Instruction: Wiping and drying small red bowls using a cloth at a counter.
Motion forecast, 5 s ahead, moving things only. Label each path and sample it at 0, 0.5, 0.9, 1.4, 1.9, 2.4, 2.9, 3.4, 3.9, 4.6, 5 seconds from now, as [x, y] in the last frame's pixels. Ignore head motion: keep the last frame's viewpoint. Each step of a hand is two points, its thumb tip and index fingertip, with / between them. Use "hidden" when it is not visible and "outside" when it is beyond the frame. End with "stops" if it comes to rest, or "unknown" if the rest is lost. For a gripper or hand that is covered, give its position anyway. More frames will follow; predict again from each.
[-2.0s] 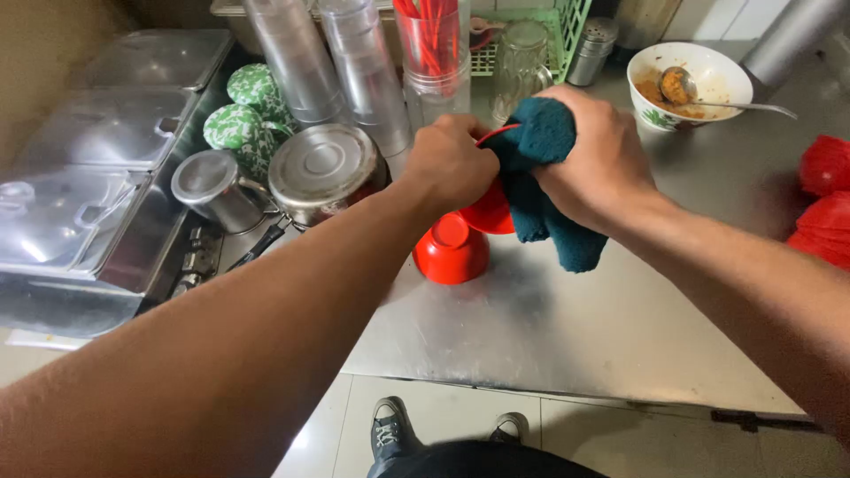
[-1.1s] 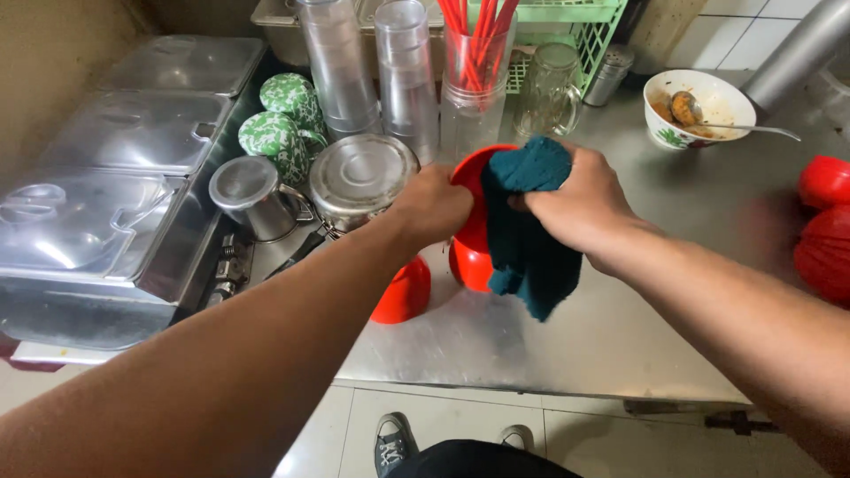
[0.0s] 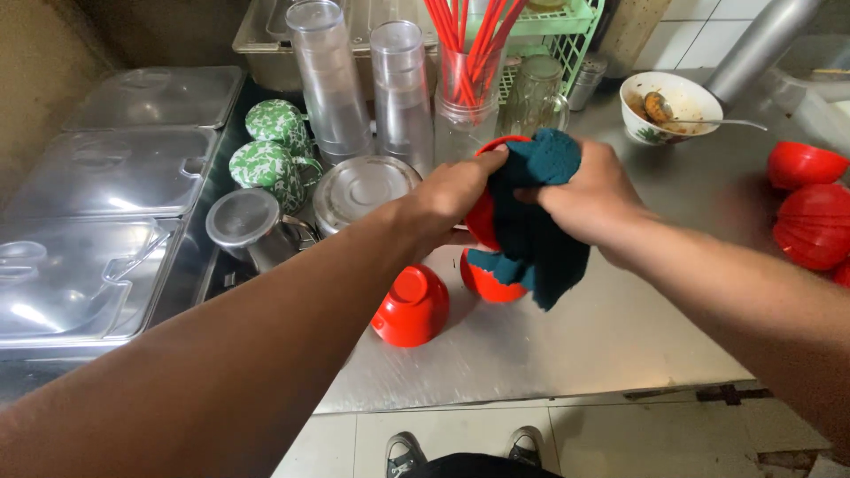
dark teal cloth: [537, 215] [567, 228] [589, 248] [600, 233] [589, 232] [576, 232] [535, 221] [529, 199] [563, 197] [596, 237] [650, 254]
small red bowl: [497, 194] [528, 206] [552, 277] [564, 265] [548, 265] [529, 242] [487, 206] [472, 231] [441, 267] [398, 293] [398, 293]
left hand: [501, 149]/[511, 186] [507, 192]/[516, 194] [529, 245]/[528, 228] [532, 231]/[536, 218] [518, 236]/[522, 214] [506, 219]/[514, 209] [476, 212]/[492, 196] [492, 204]/[508, 215] [462, 314]/[456, 232] [468, 290]/[441, 246] [516, 317]/[518, 238]
right hand: [524, 194]/[523, 168] [557, 207]/[559, 175] [584, 244]/[565, 210] [588, 230]/[575, 188] [581, 226]/[561, 188] [560, 211]/[557, 174] [531, 195]/[537, 153] [531, 188]/[524, 133] [557, 177]/[573, 133] [586, 225]/[591, 175] [633, 243]/[631, 192]

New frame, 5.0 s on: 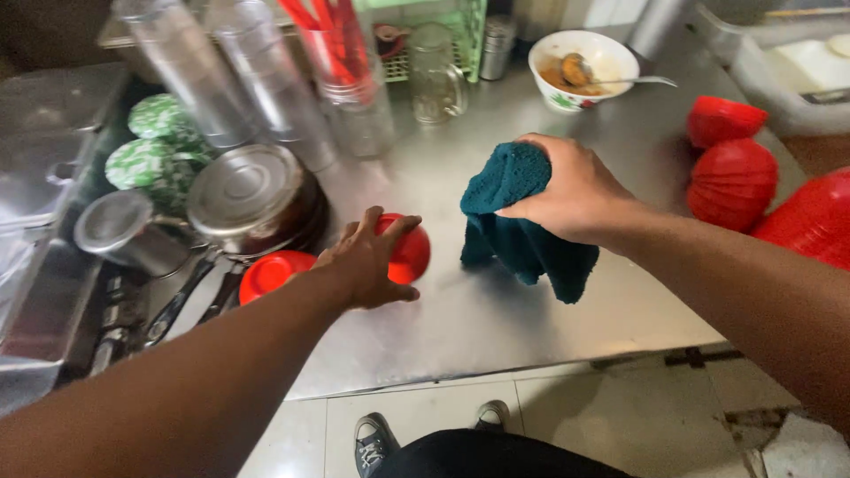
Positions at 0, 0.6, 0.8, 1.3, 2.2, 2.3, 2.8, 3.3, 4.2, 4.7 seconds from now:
dark teal cloth: [523, 223] [518, 211] [498, 184] [439, 192] [411, 244] [418, 236] [419, 230] [426, 230] [418, 210] [425, 203]
small red bowl: [398, 248] [386, 203] [368, 173] [383, 173] [387, 229] [392, 215] [389, 257] [386, 191] [367, 164] [380, 184]
left hand: [412, 299]/[413, 219] [416, 227]/[363, 168] [398, 181]/[346, 152] [387, 151]/[383, 135] [377, 221]/[390, 222] [383, 219]/[391, 208] [383, 222]/[390, 205] [366, 189]/[363, 164] [356, 189]/[346, 157] [362, 181]/[367, 152]
right hand: [501, 214]/[504, 162] [502, 214]/[505, 152] [484, 189]/[498, 118] [427, 180]/[424, 140] [398, 204]/[406, 180] [411, 200]/[408, 182] [400, 209]/[398, 177] [414, 200]/[423, 169] [391, 179]/[400, 148] [413, 175]/[415, 155]

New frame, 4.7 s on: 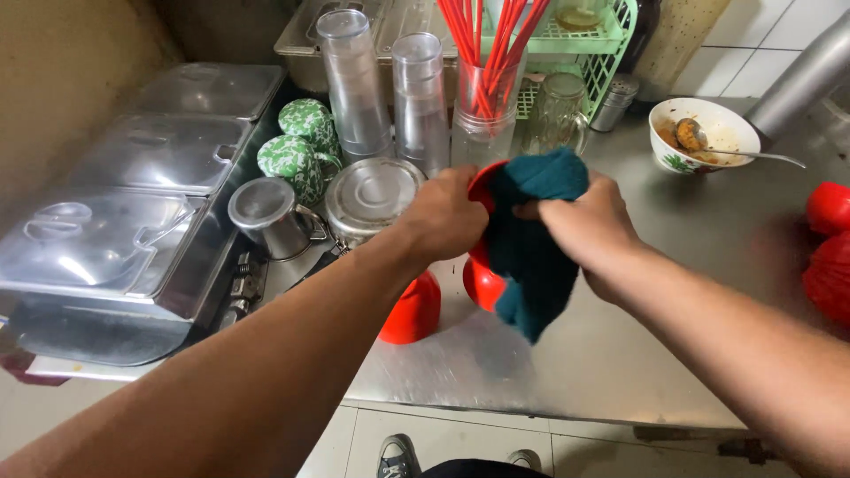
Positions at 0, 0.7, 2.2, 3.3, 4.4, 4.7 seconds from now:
dark teal cloth: [534, 239] [518, 241] [512, 261] [531, 242] [510, 246] [511, 254]
small red bowl: [497, 212] [491, 187] [486, 225] [492, 256] [458, 223] [467, 231]
left hand: [476, 206]/[482, 179] [466, 190]/[480, 163] [464, 220]/[470, 204] [469, 239]/[461, 236] [450, 217]/[465, 227] [448, 217]/[442, 225]
right hand: [530, 210]/[532, 192] [518, 212]/[523, 198] [505, 225]/[527, 197] [513, 220]/[515, 180] [502, 218]/[505, 204] [501, 220]/[501, 197]

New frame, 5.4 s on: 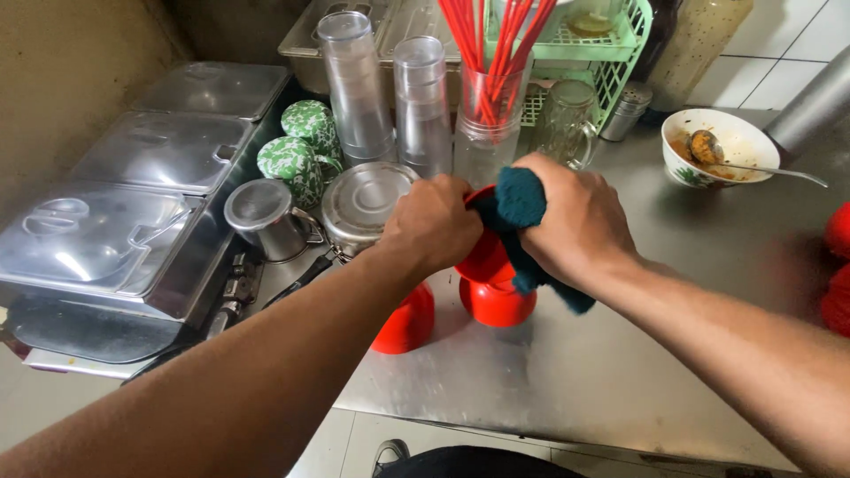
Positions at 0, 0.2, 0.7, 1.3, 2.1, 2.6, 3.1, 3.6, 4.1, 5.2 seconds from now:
dark teal cloth: [529, 232] [541, 231] [563, 246] [550, 238] [531, 238] [571, 249] [585, 283] [603, 288] [588, 273] [534, 227]
small red bowl: [489, 239] [498, 245] [524, 254] [523, 229] [405, 276] [391, 292] stops
small red bowl: [498, 295] [498, 295] [498, 295] [498, 295] [498, 295] [498, 295] [490, 280] [504, 272] [563, 255] [504, 257]
left hand: [467, 213]/[470, 203] [477, 215]/[481, 205] [496, 240]/[495, 224] [526, 171]/[540, 210] [440, 301]/[428, 241] [457, 298]/[449, 244] [491, 328]/[507, 259] [528, 296]/[489, 241] [562, 208]/[575, 246] [487, 221]/[475, 225]
right hand: [513, 210]/[515, 182] [527, 208]/[531, 164] [556, 223]/[555, 188] [539, 214]/[542, 189] [514, 204]/[524, 191] [562, 213]/[581, 206] [565, 263]/[566, 237] [583, 290]/[571, 229] [565, 253]/[562, 215] [528, 226]/[532, 174]

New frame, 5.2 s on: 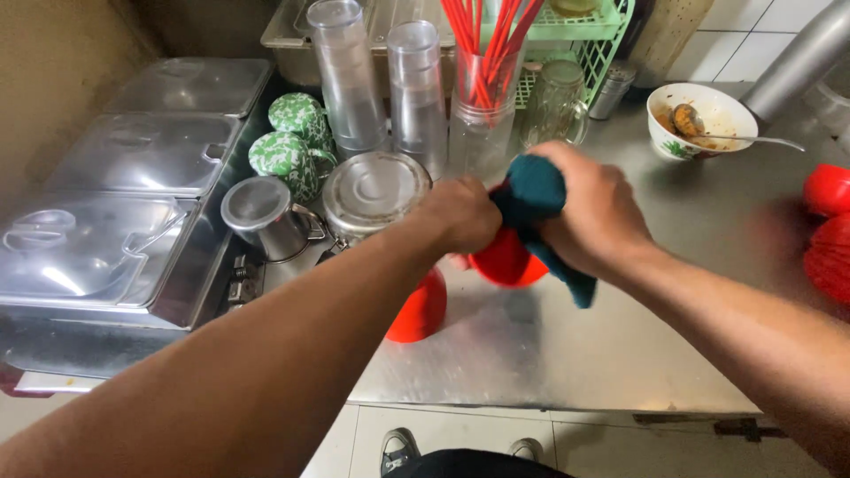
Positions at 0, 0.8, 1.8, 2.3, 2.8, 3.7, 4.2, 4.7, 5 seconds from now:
dark teal cloth: [537, 215] [508, 232] [562, 254] [568, 287] [550, 275] [520, 268] [506, 245] [546, 261] [542, 237]
small red bowl: [507, 247] [489, 187] [521, 264] [519, 268] [505, 247] [489, 250] [481, 264] [505, 247] [515, 276]
left hand: [486, 211]/[474, 216] [462, 201]/[473, 205] [500, 239]/[501, 228] [500, 256]/[507, 261] [481, 241]/[484, 247] [468, 241]/[470, 235] [475, 252]/[472, 238] [489, 239]/[487, 218] [512, 255]/[501, 238]
right hand: [530, 214]/[532, 161] [505, 208]/[514, 188] [551, 232]/[546, 203] [549, 268]/[554, 233] [537, 248]/[540, 235] [510, 240]/[520, 226] [493, 236]/[497, 199] [533, 233]/[548, 203] [538, 241]/[525, 198]

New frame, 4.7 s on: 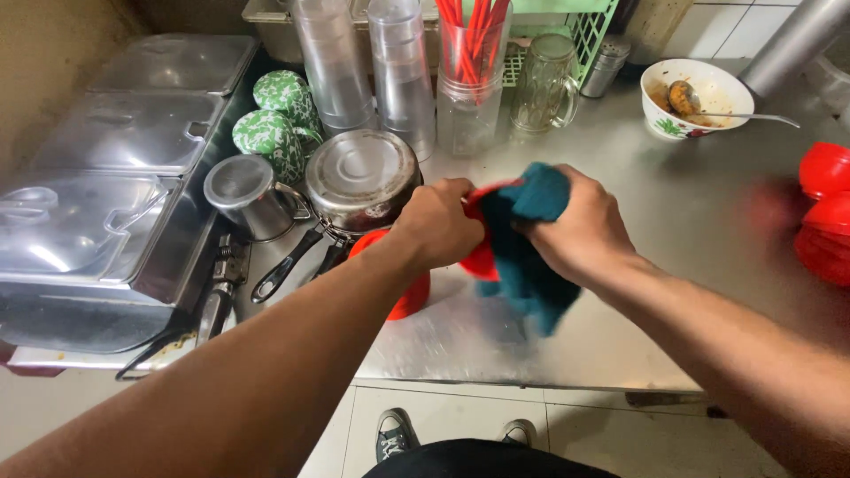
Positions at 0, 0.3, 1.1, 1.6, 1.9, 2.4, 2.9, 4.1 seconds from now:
dark teal cloth: [531, 244] [526, 221] [528, 253] [497, 241] [498, 244] [497, 226] [485, 271] [525, 267]
small red bowl: [491, 231] [502, 260] [491, 226] [465, 260] [472, 208] [462, 221] [471, 226] [512, 200]
left hand: [475, 224]/[474, 202] [498, 239]/[489, 223] [466, 221]/[474, 205] [452, 230]/[455, 218] [446, 195]/[450, 186] [446, 199]/[448, 187] [440, 215]/[451, 207] [478, 210]/[484, 198]
right hand: [518, 217]/[534, 186] [522, 224]/[509, 181] [516, 228]/[519, 201] [488, 232]/[477, 193] [487, 218]/[499, 192] [481, 200]/[489, 181] [477, 242]/[478, 236] [521, 235]/[510, 231]

